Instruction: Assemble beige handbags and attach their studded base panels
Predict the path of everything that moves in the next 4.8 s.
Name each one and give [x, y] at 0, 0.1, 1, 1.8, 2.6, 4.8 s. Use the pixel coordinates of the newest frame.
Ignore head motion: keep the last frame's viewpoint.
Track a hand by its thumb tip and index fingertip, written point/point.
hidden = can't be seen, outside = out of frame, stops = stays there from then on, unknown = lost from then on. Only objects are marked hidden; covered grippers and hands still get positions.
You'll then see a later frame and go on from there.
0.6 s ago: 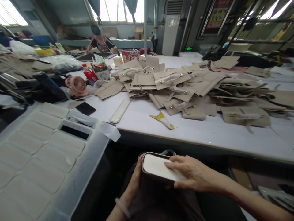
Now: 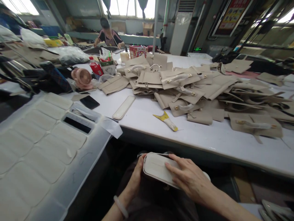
beige handbag body: [161, 183] [160, 183] [176, 162] [181, 162] [181, 161] [173, 163]
rounded off-white base panel: [174, 172] [174, 171] [177, 174] [180, 174] [180, 175] [173, 172]
left hand: [141, 158]/[148, 154] [141, 158]/[149, 155] [142, 159]/[147, 154] [147, 159]/[152, 156] [151, 158]/[154, 153] [215, 199]/[212, 194]
right hand: [177, 177]/[166, 166] [175, 178]/[165, 168] [151, 170]/[149, 165] [153, 169]/[150, 160] [155, 168]/[152, 159] [217, 177]/[204, 178]

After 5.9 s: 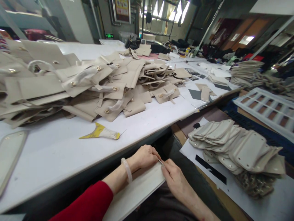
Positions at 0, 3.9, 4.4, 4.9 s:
beige handbag body: [138, 195] [139, 201] [131, 215] [135, 207]
rounded off-white base panel: [136, 193] [136, 193] [127, 204] [133, 198]
right hand: [162, 165]/[158, 169] [117, 174]/[119, 167] [95, 198]/[93, 197] [102, 200]/[95, 196]

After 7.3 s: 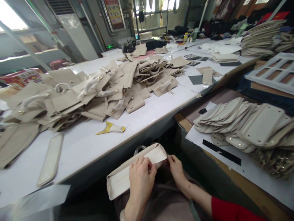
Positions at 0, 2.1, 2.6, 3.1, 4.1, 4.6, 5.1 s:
beige handbag body: [136, 169] [134, 179] [137, 175] [137, 173] [138, 176] [140, 166] [138, 167]
rounded off-white base panel: [136, 172] [132, 173] [135, 169] [136, 168] [135, 172] [140, 166] [138, 167]
yellow notched scraper tool: [111, 128] [111, 128] [111, 128] [111, 128] [170, 152] hidden hidden
right hand: [169, 157]/[167, 159] [128, 205]/[118, 196] [125, 201]/[115, 196] [117, 183]/[112, 176] [162, 146]/[161, 152] unknown

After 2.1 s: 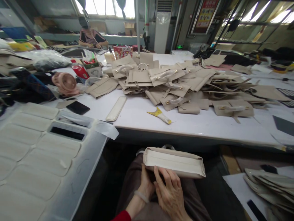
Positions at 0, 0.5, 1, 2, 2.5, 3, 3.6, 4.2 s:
beige handbag body: [174, 169] [173, 167] [174, 166] [172, 169] [179, 163] [176, 162] stops
yellow notched scraper tool: [160, 115] [160, 115] [160, 115] [204, 176] hidden hidden [205, 194] [204, 195]
right hand: [160, 182]/[156, 169] [157, 177]/[152, 167] [165, 160]/[161, 151] [201, 164]/[194, 167] unknown

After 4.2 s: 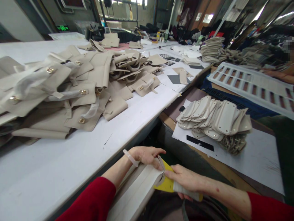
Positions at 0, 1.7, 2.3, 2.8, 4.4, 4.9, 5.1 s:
beige handbag body: [134, 193] [143, 198] [143, 199] [144, 201] hidden hidden hidden
yellow notched scraper tool: [172, 182] [148, 150] [161, 152] [159, 150] [91, 214] outside outside
left hand: [162, 173]/[167, 152] [151, 158]/[152, 166] [153, 160]/[142, 147] [153, 158]/[151, 162] unknown
right hand: [164, 171]/[167, 181] [144, 157]/[145, 161] [155, 149]/[161, 148] [148, 149]/[153, 145] outside/[90, 203] outside outside

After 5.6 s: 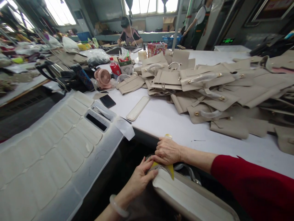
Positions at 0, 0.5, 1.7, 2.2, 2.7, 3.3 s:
beige handbag body: [191, 201] [195, 215] hidden hidden hidden [198, 215]
rounded off-white base panel: [191, 198] [195, 208] hidden hidden hidden [199, 204]
yellow notched scraper tool: [167, 161] [172, 171] [152, 210] [153, 201] [155, 201] [164, 204]
left hand: [156, 169]/[159, 159] [159, 173]/[162, 176] unknown
right hand: [152, 158]/[161, 158] [157, 161]/[165, 166] [148, 193]/[141, 198] [153, 189]/[143, 190] [155, 186]/[143, 189] [160, 187]/[148, 196]

